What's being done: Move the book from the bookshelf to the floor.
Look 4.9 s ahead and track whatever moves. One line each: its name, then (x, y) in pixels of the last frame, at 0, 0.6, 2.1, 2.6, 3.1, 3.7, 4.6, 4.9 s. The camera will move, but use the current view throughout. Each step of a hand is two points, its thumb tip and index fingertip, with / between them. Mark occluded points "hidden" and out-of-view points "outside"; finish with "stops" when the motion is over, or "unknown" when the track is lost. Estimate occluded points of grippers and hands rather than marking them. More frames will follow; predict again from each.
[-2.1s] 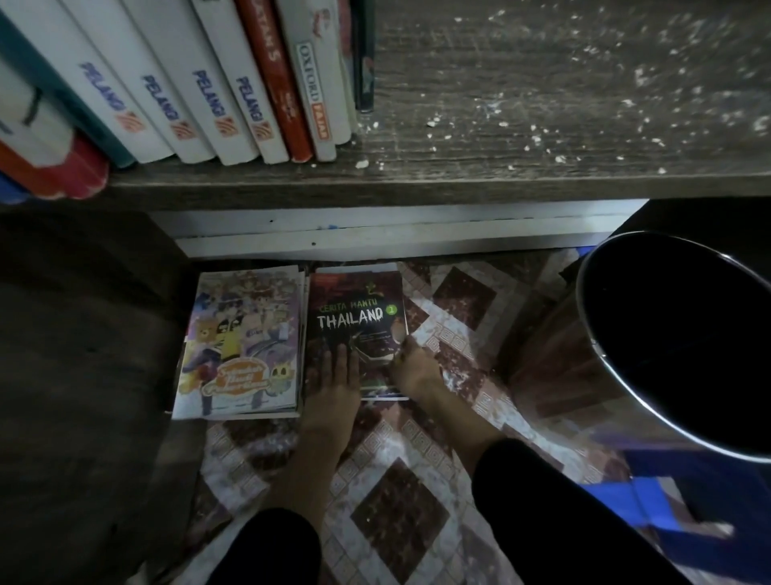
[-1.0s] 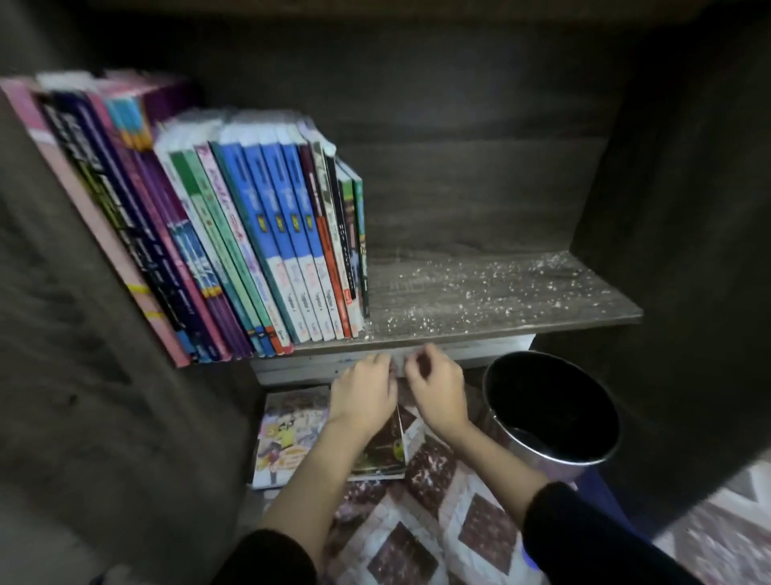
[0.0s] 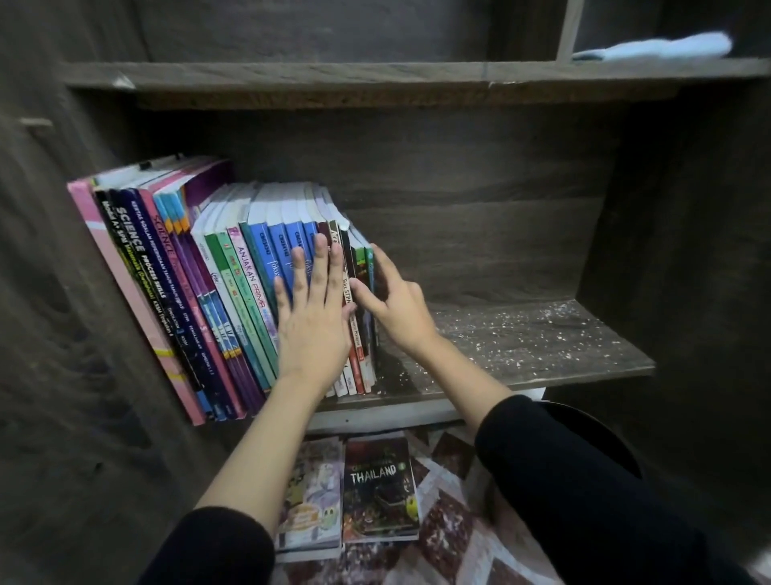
bunch of books with Newsflash comic cover: (361, 308) (366, 292) (406, 257) (481, 343) (486, 449) (413, 536) (388, 488) (387, 487)
left hand: (347, 300)/(323, 245) (346, 301)/(322, 246) (444, 257)/(399, 255) (489, 302)/(449, 304) (449, 478)/(455, 429) (383, 514)/(368, 490) (378, 502)/(371, 474) (378, 511)/(370, 477)
right hand: (351, 279)/(371, 240) (347, 306)/(372, 265) (443, 335)/(451, 289) (513, 343)/(546, 283) (499, 514)/(496, 450) (421, 574)/(432, 535) (381, 481)/(405, 481) (388, 488)/(424, 451)

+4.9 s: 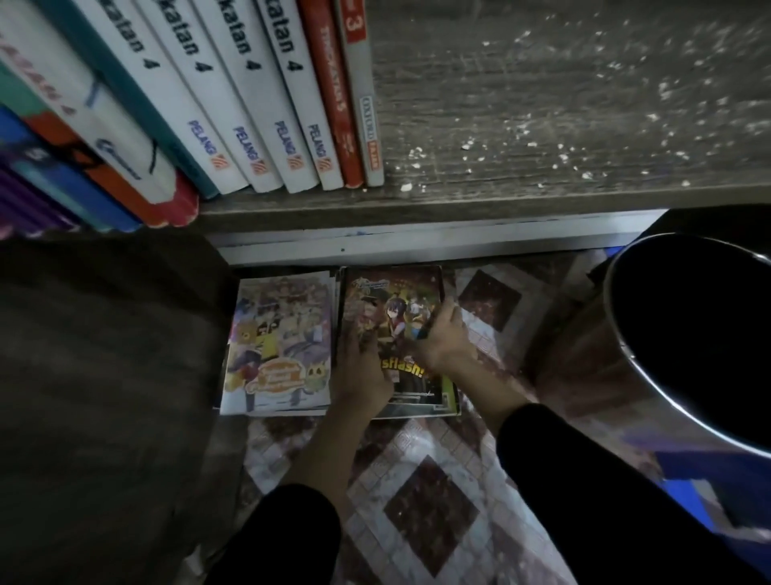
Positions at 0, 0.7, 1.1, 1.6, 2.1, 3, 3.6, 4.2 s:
bunch of textbooks with Ekonomi Malaysia cover: (328, 96) (328, 96) (328, 96) (328, 96) (348, 14) outside outside outside
left hand: (385, 369)/(374, 327) (384, 343)/(393, 348) (356, 277)/(386, 258) unknown
right hand: (399, 341)/(453, 296) (434, 314)/(424, 296) (500, 221)/(471, 202) unknown

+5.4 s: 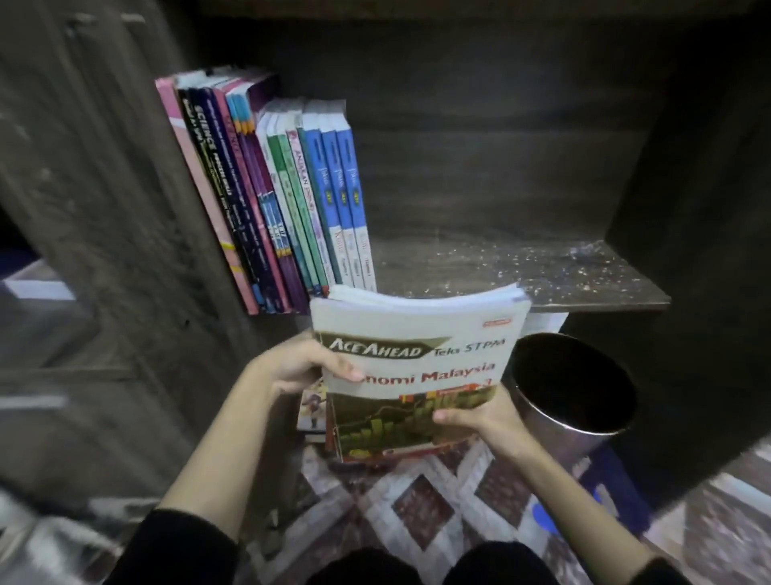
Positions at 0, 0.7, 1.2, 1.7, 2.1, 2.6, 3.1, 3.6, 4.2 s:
bunch of textbooks with Ekonomi Malaysia cover: (416, 374) (358, 422) (339, 403) (337, 400) stops
left hand: (364, 389)/(390, 350) (328, 379)/(321, 368) (310, 379)/(309, 367) (330, 385)/(330, 371) (346, 363)/(350, 354) (328, 219)/(302, 161) (318, 176)/(308, 107) (320, 182)/(303, 114) (323, 188)/(298, 115)
right hand: (432, 428)/(442, 382) (364, 418)/(385, 419) (365, 410)/(362, 403) (371, 393)/(375, 384) (385, 370)/(377, 368) (360, 214)/(364, 189) (329, 154)/(328, 121) (331, 157)/(332, 119) (336, 163)/(340, 120)

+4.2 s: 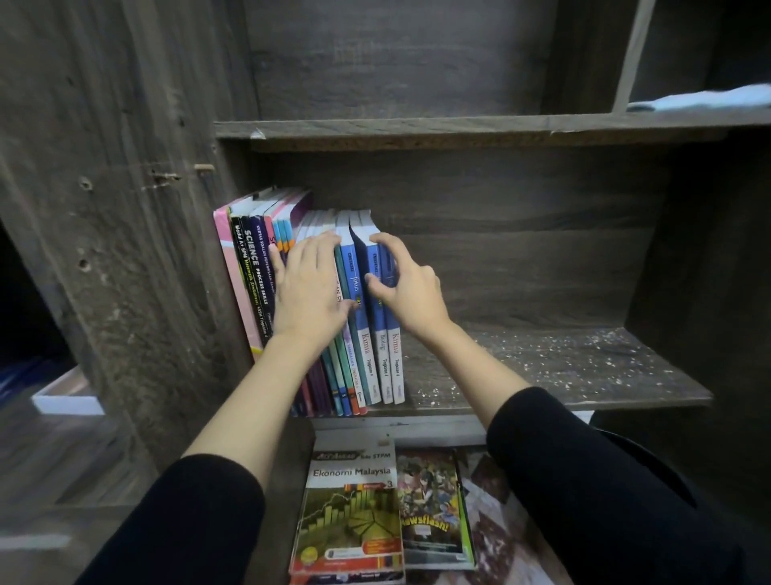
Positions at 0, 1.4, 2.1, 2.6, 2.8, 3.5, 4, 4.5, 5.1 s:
pair of blue Fokus textbooks: (384, 316) (385, 308) (393, 300) (394, 296) (393, 296) (382, 302) (385, 293) (409, 260) (493, 227)
blue Fokus Kimia textbook bunched with teal and pink-white books: (358, 328) (361, 308) (371, 302) (369, 296) (368, 296) (359, 320) stops
left hand: (354, 294)/(334, 232) (357, 290)/(334, 236) (367, 294)/(332, 239) (342, 286)/(331, 240) (354, 279)/(332, 240) (356, 280)/(330, 240) (363, 290)/(332, 243) (395, 268)/(346, 221) (529, 241)/(502, 223)
right hand: (368, 272)/(372, 235) (361, 325)/(389, 275) (361, 333)/(402, 292) (369, 332)/(400, 306) (366, 334)/(398, 306) (368, 322)/(387, 290) (378, 340)/(403, 297) (403, 321)/(435, 273) (465, 349)/(527, 284)

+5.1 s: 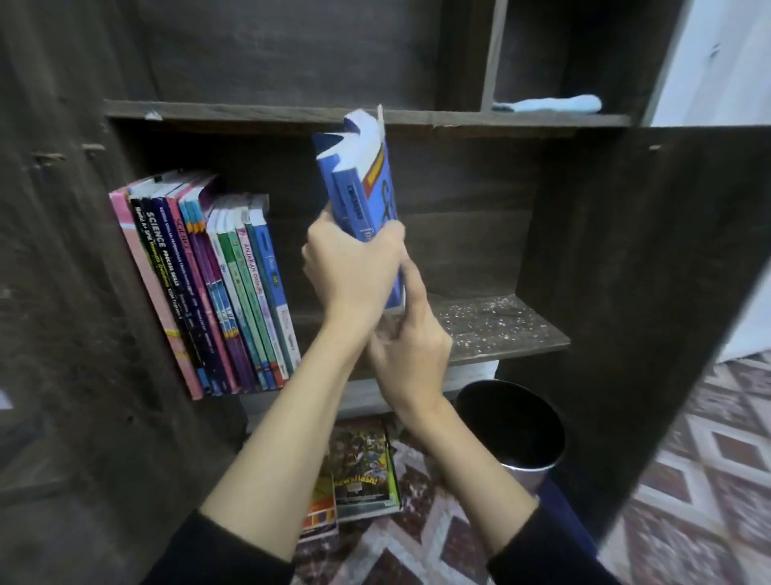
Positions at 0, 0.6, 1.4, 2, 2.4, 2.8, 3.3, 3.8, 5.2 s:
pair of blue Fokus textbooks: (364, 205) (429, 359) (390, 486) (377, 458) (375, 457) (374, 453) (360, 454) stops
blue Fokus Kimia textbook bunched with teal and pink-white books: (269, 296) (269, 296) (269, 296) (269, 296) (269, 296) (269, 296) (269, 296) (269, 296) (282, 281)
left hand: (398, 217)/(379, 203) (378, 350)/(371, 314) (350, 453)/(346, 446) (348, 449)/(334, 421) (355, 464)/(348, 436) (360, 465)/(355, 442) (356, 421)/(358, 418) (285, 323)/(288, 308) (235, 269)/(207, 222)
right hand: (363, 311)/(404, 253) (453, 408)/(471, 338) (410, 508)/(412, 487) (394, 468)/(396, 460) (391, 466)/(398, 466) (390, 455)/(397, 427) (380, 414)/(380, 417) (329, 330)/(329, 323) (272, 329)/(297, 277)

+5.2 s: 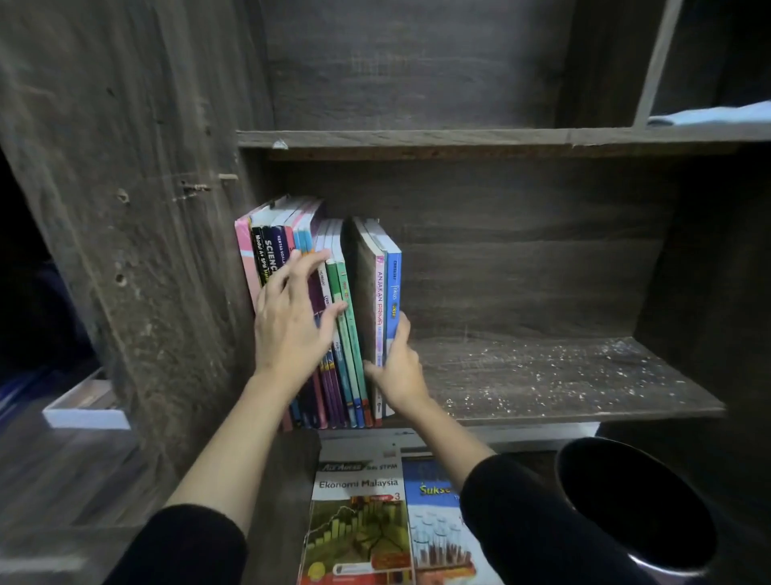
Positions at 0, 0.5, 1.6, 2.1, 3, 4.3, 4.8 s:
blue Fokus Kimia textbook bunched with teal and pink-white books: (383, 314) (379, 312) (380, 320) (364, 332) (386, 377) hidden hidden
left hand: (340, 300)/(319, 251) (352, 304)/(329, 260) (428, 317)/(354, 282) (381, 325)/(334, 292) (348, 404)/(336, 374) unknown
right hand: (366, 362)/(395, 308) (362, 354)/(396, 310) (376, 384)/(398, 350) (396, 387)/(389, 347) (449, 355)/(421, 338) unknown

